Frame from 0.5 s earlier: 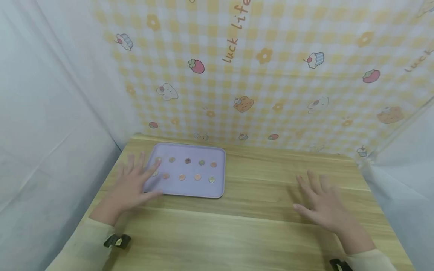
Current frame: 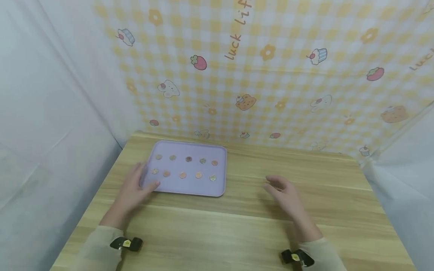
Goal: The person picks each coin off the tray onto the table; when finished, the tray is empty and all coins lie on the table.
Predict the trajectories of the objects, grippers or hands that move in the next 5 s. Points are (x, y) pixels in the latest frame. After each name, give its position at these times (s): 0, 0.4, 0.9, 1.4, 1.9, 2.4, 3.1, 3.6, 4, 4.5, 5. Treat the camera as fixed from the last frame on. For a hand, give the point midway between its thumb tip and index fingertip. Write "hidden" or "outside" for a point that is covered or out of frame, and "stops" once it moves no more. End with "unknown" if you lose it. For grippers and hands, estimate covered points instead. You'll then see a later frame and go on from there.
shiny gold coin: (213, 178) (213, 178) (213, 178) (213, 180) (214, 182) (213, 184) (218, 172) (223, 175) (232, 179) stops
left hand: (149, 172) (148, 179) stops
right hand: (264, 182) (231, 179) (210, 180) (210, 182) (211, 185) (213, 188) (216, 173) (220, 176) (229, 180) (229, 184) (232, 182)

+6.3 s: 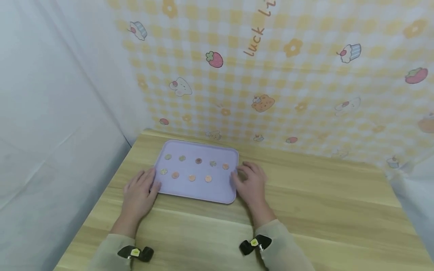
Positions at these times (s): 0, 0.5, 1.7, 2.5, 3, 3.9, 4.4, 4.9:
copper coin: (225, 166) (225, 166) (227, 169) (226, 169) (232, 166) (249, 168) stops
right hand: (233, 172) (229, 164) (225, 170) (224, 170) (227, 167) (245, 168) stops

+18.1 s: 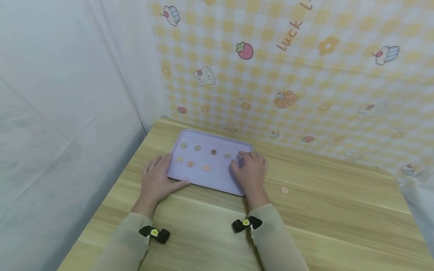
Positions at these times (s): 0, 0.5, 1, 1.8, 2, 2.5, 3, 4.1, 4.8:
dull gold coin: (228, 155) (228, 155) (229, 158) (231, 158) (231, 158) (233, 158) (238, 156) (281, 167) (285, 169)
right hand: (234, 157) (225, 154) (226, 158) (226, 161) (224, 162) (227, 158) (233, 155) (277, 166) (282, 168)

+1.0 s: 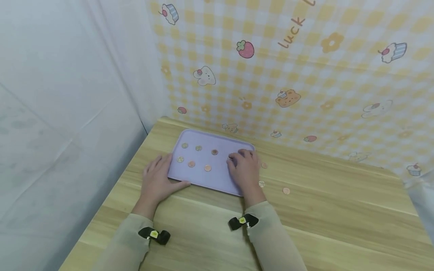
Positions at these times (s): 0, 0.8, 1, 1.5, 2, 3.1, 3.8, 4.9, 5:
dull gold coin: (230, 158) (232, 158) (233, 158) (234, 158) (239, 156) (283, 167) (287, 169) hidden hidden
right hand: (227, 158) (227, 162) (225, 162) (228, 159) (235, 156) (279, 166) (284, 169) stops

